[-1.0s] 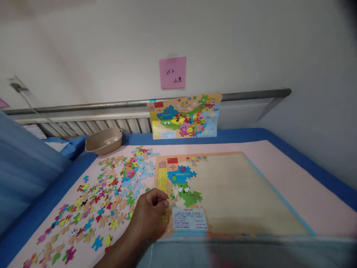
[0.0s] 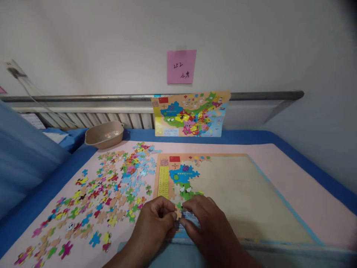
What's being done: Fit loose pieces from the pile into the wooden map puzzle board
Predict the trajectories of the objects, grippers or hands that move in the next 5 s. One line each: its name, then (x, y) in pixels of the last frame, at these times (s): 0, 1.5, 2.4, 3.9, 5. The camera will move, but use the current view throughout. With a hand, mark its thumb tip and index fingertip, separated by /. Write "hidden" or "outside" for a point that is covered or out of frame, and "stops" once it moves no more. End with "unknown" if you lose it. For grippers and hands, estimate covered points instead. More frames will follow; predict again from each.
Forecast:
tan and green puzzle piece: (178, 211) (181, 218) (177, 196) (182, 195) hidden
left hand: (180, 213)/(173, 213) (172, 218)/(174, 224) (164, 200)/(167, 203) (169, 202)/(173, 208) (170, 206)/(173, 207)
right hand: (186, 218)/(183, 211) (184, 220)/(184, 219) (196, 199)/(185, 195) (195, 202)/(183, 194) (190, 205)/(178, 197)

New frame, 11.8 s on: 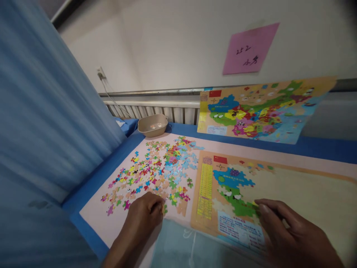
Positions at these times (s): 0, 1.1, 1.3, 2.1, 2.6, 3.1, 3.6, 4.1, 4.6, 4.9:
green and tan puzzle piece: hidden hidden (174, 194) (175, 192) (178, 195) (212, 208) (222, 215) stops
left hand: (157, 204)/(163, 211) (171, 192)/(170, 194) (173, 190)/(169, 195) (173, 189)/(171, 190) (177, 192)/(172, 191) (208, 203)/(203, 203) (218, 209)/(213, 208) (219, 210)/(215, 210) (212, 211)/(218, 212) (210, 210)/(219, 214)
right hand: (260, 212)/(252, 206) (264, 205)/(254, 206) (265, 205)/(254, 206) (262, 204)/(252, 205) (259, 209)/(250, 209) (242, 218)/(237, 217) (232, 226)/(227, 217) (231, 225)/(228, 221) (233, 221)/(228, 219) (232, 221)/(229, 219)

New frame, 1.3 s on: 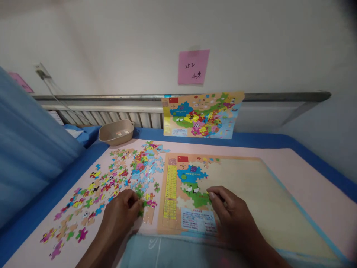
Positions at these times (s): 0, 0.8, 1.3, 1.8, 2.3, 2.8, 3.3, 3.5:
green and tan puzzle piece: (141, 203) (141, 200) (143, 203) (173, 207) (182, 211) stops
left hand: (139, 199)/(135, 206) (138, 199)/(137, 199) (141, 201)/(137, 200) (169, 204)/(165, 205) (177, 207)/(174, 207) (179, 208)/(176, 208) (174, 210)/(180, 209) (173, 210)/(180, 211)
right hand: (211, 192)/(205, 195) (210, 192)/(204, 194) (207, 197)/(202, 199) (196, 209)/(192, 209) (191, 218)/(185, 212) (190, 217)/(187, 215) (192, 214)/(187, 213) (191, 214)/(187, 213)

